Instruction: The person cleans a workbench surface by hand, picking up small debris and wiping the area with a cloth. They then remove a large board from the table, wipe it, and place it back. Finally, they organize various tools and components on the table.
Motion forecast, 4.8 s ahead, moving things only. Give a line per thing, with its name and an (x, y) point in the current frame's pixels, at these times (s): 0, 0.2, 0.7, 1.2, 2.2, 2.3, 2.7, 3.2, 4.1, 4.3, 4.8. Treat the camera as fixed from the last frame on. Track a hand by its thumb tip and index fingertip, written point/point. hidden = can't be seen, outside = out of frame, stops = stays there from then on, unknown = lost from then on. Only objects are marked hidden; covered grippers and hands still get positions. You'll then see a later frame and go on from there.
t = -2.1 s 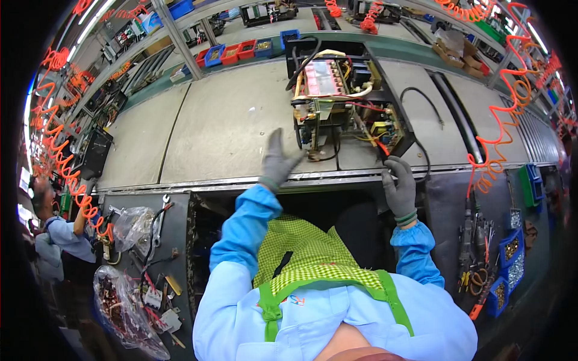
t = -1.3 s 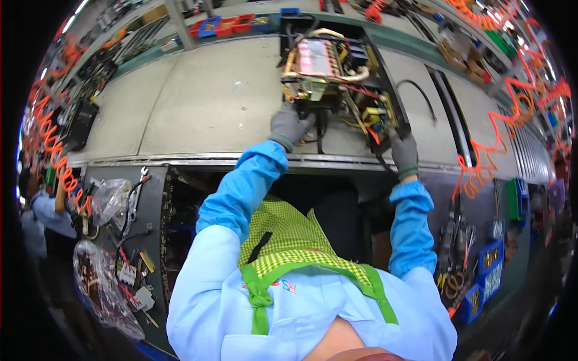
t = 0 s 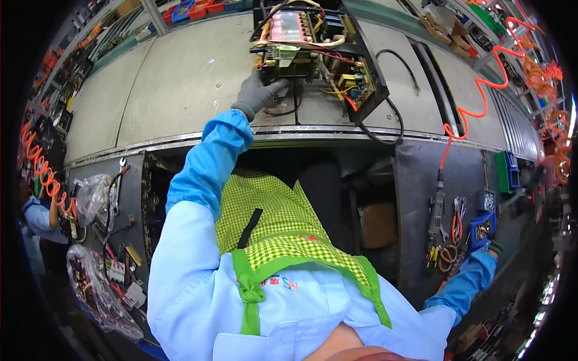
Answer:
pneumatic ratchet wrench with orange coiled hose: hidden (521, 177) (287, 207) (293, 133) (303, 102) (303, 101) (306, 100) (310, 101) (314, 108) stops
left hand: (284, 82)/(272, 71) (296, 95)/(276, 75) (294, 210)/(300, 204) (308, 161)/(316, 148) (319, 115)/(320, 110) (320, 114)/(320, 111) (321, 115)/(321, 111) (326, 117)/(325, 108) (331, 112)/(327, 108) (329, 113)/(325, 107) (327, 113)/(322, 107)
right hand: (509, 207)/(525, 202) (506, 200)/(521, 177) (301, 192)/(296, 188) (340, 123)/(344, 105) (332, 61)/(328, 66) (331, 61)/(329, 65) (335, 61)/(331, 62) (330, 70)/(329, 70) (331, 60)/(330, 59) (339, 70)/(340, 66) (299, 90)/(309, 75)

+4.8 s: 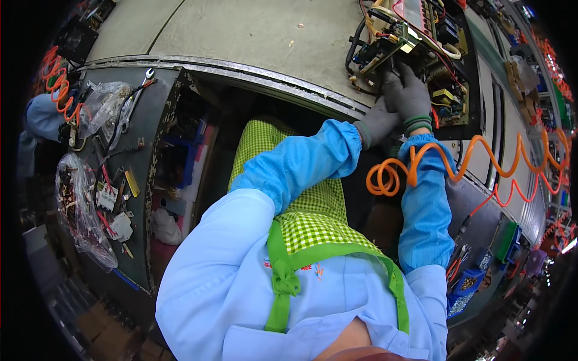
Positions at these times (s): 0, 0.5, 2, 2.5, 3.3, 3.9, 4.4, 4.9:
pneumatic ratchet wrench with orange coiled hose: (391, 99) (395, 92) (397, 95) (401, 100) (489, 327) (470, 273) (465, 273) (465, 273)
flat copper strip: hidden (487, 108) (483, 82) (477, 122) hidden hidden hidden (498, 259)
small shiny metal tab: hidden hidden hidden hidden hidden hidden (402, 92) (407, 178)
left hand: (408, 115)/(402, 103) (410, 115)/(405, 106) (409, 115)/(404, 110) (414, 127)/(406, 113) (426, 121)/(426, 118) (406, 87)/(404, 82) (406, 95)/(406, 95) (402, 166)/(408, 165)
right hand: (390, 75)/(403, 64) (477, 115)/(489, 108) (483, 92)/(485, 87) (463, 140)/(463, 126) (485, 311)/(486, 300) (460, 268)/(460, 273) (443, 277)/(455, 277) (479, 269)/(485, 260)

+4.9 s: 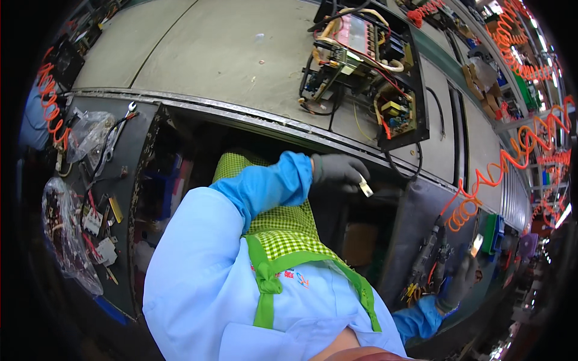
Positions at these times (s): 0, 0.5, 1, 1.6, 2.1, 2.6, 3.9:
open black electronic chassis with power cord: (363, 70) (363, 70) (363, 70) (363, 70) (361, 65) (359, 84) (210, 6)
flat copper strip: (476, 245) (242, 175) (113, 222) (109, 215) (106, 209) hidden hidden
small shiny metal tab: (366, 189) (239, 154) (113, 214) hidden hidden hidden hidden
left hand: (360, 178)/(365, 177) (245, 163)/(250, 157) (114, 224)/(110, 224) (118, 200)/(114, 194) (299, 34)/(285, 17) (328, 15)/(328, 14) (204, 22)/(201, 11)
right hand: (457, 260)/(462, 250) (263, 181)/(256, 146) (247, 193)/(239, 176) (382, 141)/(388, 123) (389, 140)/(399, 133) (386, 164)/(390, 157) outside

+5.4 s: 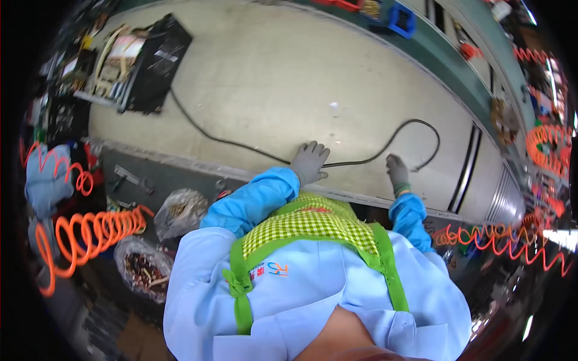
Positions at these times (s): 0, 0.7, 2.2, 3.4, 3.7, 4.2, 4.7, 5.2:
left hand: (326, 178)/(328, 154) (281, 65)/(280, 62) (256, 104)/(258, 100) (341, 123)/(353, 130) (360, 98)/(362, 101) (352, 69)/(345, 67) (367, 73)/(360, 69) (369, 73)/(364, 75)
right hand: (387, 161)/(387, 155) (387, 191)/(386, 189) (333, 134)/(332, 130) (353, 143)/(353, 135) (398, 140)/(400, 133) (423, 113)/(427, 110) (421, 103)/(421, 100) (414, 101)/(415, 98)

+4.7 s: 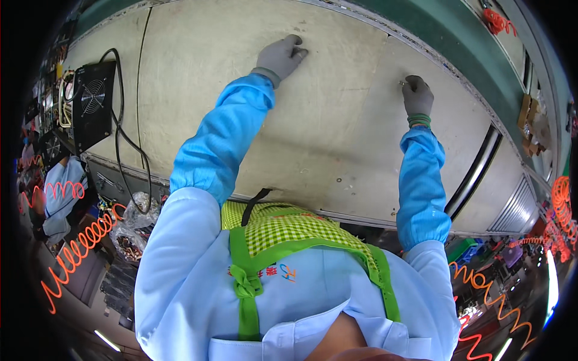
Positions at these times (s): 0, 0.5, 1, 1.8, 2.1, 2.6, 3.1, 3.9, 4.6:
handful of small nuts and washers: hidden hidden (314, 101) hidden hidden hidden (328, 155) (341, 175) (351, 190)
left hand: (304, 49)/(298, 43) (304, 49)/(301, 51) (319, 87)/(324, 93) (292, 77)/(293, 78) (282, 53)/(268, 51) (287, 45)/(277, 47) (338, 146)/(337, 152) (340, 172)/(337, 163) (359, 193)/(363, 188)
right hand: (409, 85)/(410, 80) (397, 80)/(401, 76) (400, 81)/(406, 79) (426, 159)/(433, 155) (421, 156)/(425, 154) (426, 157)/(429, 152) (403, 201)/(402, 197) (396, 205)/(400, 201) (393, 203)/(397, 200)

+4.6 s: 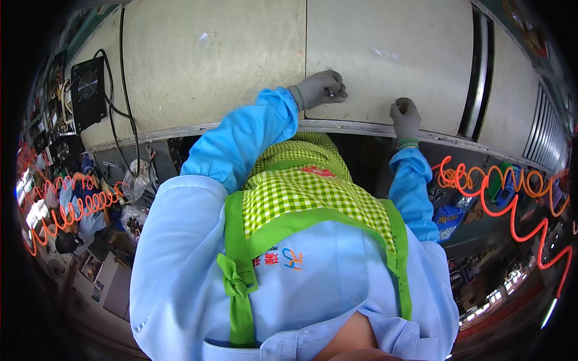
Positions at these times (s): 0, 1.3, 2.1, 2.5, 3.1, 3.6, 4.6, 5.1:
handful of small nuts and washers: (331, 92) (284, 98) (259, 104) (206, 149) (137, 180) (138, 175) hidden hidden
left hand: (338, 88)/(342, 83) (282, 88)/(294, 82) (234, 90)/(259, 88) (191, 151)/(195, 142) (129, 187)/(131, 181) (131, 183)/(136, 182) (165, 78)/(153, 86) (302, 69)/(284, 49)
right hand: (393, 106)/(397, 102) (341, 93)/(342, 86) (316, 80)/(316, 76) (196, 160)/(188, 154) (185, 172)/(182, 166) (219, 150)/(218, 140) (412, 103)/(431, 91) (395, 57)/(414, 51)

